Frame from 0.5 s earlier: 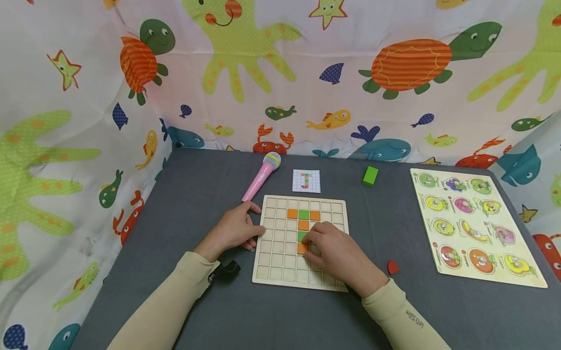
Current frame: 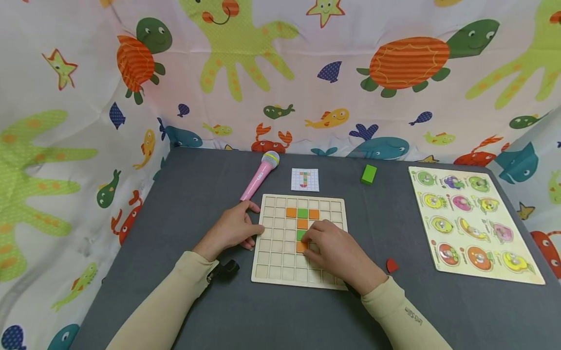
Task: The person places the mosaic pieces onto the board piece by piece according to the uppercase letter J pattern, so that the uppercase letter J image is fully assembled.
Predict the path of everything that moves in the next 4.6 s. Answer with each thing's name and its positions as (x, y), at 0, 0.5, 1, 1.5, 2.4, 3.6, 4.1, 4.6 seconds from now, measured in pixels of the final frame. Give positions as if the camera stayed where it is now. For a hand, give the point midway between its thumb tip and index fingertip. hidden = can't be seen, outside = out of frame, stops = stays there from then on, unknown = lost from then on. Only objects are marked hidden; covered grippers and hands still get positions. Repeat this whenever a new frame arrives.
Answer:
red quarter-circle mosaic piece: hidden hidden (361, 265) (362, 266) (346, 255) (301, 258) stops
right hand: (307, 247) (335, 247) (360, 267) (361, 268) (346, 258) (302, 259) stops

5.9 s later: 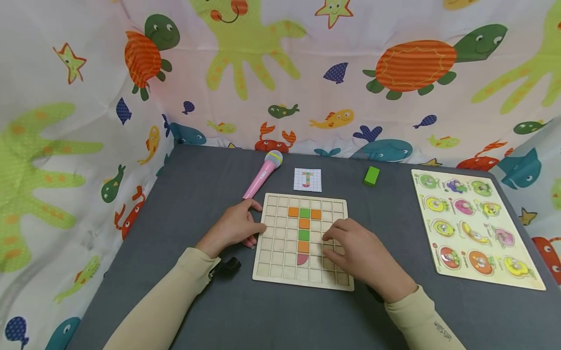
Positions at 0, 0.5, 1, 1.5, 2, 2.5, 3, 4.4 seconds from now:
red quarter-circle mosaic piece: (393, 267) (393, 267) (393, 267) (392, 266) (392, 265) (362, 252) (308, 246) (291, 258)
right hand: (326, 247) (374, 262) (395, 273) (393, 272) (392, 270) (363, 256) (312, 247) (294, 258)

